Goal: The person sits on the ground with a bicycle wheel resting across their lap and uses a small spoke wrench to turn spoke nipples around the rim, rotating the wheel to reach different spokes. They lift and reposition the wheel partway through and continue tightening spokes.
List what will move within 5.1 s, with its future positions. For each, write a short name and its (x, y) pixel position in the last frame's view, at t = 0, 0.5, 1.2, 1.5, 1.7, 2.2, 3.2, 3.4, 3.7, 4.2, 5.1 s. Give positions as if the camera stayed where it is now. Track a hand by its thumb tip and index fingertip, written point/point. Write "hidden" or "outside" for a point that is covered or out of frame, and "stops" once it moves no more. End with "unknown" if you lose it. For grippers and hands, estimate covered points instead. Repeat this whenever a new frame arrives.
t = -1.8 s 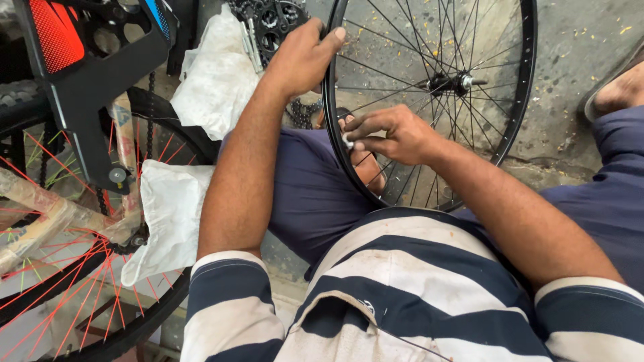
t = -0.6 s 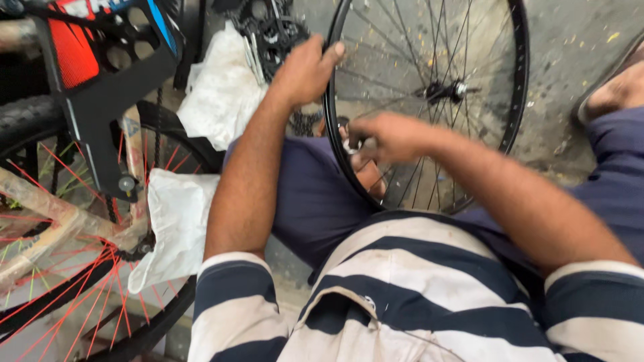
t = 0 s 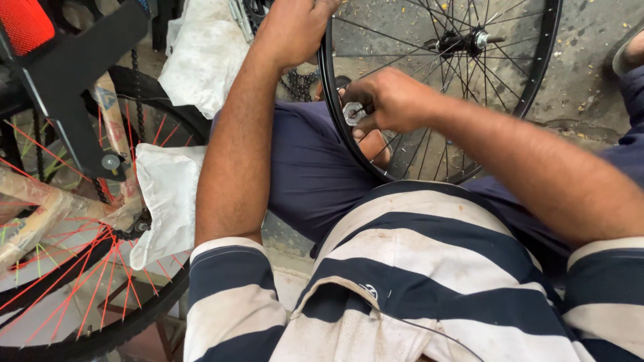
small round metal spoke wrench: (353, 114) (353, 112) (372, 63) (349, 82) (345, 82) (347, 85) (350, 91) (349, 92) (348, 99) (352, 91) (379, 110)
left hand: (335, 5)/(329, 0) outside (337, 16)/(319, 4) (341, 31)/(319, 12) (339, 6)/(319, 20) outside/(314, 3) (332, 11)/(334, 8) (336, 3)/(332, 2) outside outside (317, 30)/(319, 31)
right hand: (359, 133)/(348, 103) (362, 130)/(354, 113) (372, 80)/(376, 64) (357, 94)/(355, 78) (355, 82)/(349, 74) (348, 97)/(354, 76) (356, 110)/(340, 81) (351, 98)/(352, 82) (347, 101)/(345, 74) (353, 104)/(356, 84) (386, 123)/(383, 110)

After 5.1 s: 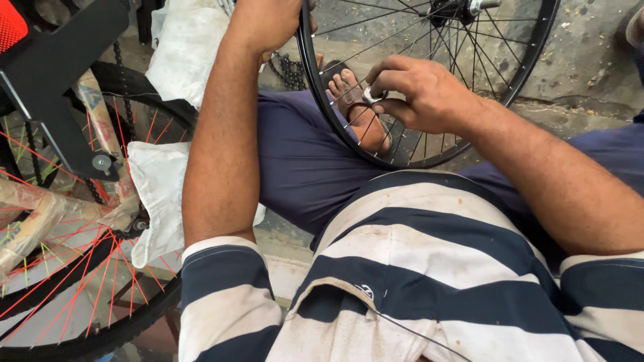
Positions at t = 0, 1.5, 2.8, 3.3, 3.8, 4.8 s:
black spoked bicycle wheel without tire: (435, 18) (440, 12) (445, 9) (441, 22) (441, 15) (438, 13)
small round metal spoke wrench: (373, 95) (336, 79) (342, 85) (364, 65) (359, 133) hidden
left hand: (306, 11)/(308, 12) outside outside (310, 8)/(308, 11) outside outside
right hand: (382, 107)/(378, 94) (337, 94)/(325, 73) (350, 96)/(331, 73) (364, 85)/(375, 72) (368, 140)/(360, 127) (359, 145)/(352, 109)

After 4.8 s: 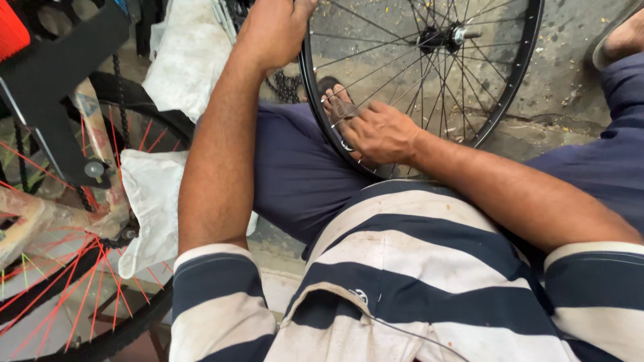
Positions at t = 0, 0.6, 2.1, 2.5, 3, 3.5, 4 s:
small round metal spoke wrench: hidden hidden (361, 87) (341, 84) (334, 75) stops
right hand: (351, 157)/(344, 123) (351, 149)/(352, 140) (360, 107)/(364, 90) (344, 87)/(335, 77) (334, 90)/(326, 69) (339, 87)/(342, 66) (339, 84)/(335, 66)

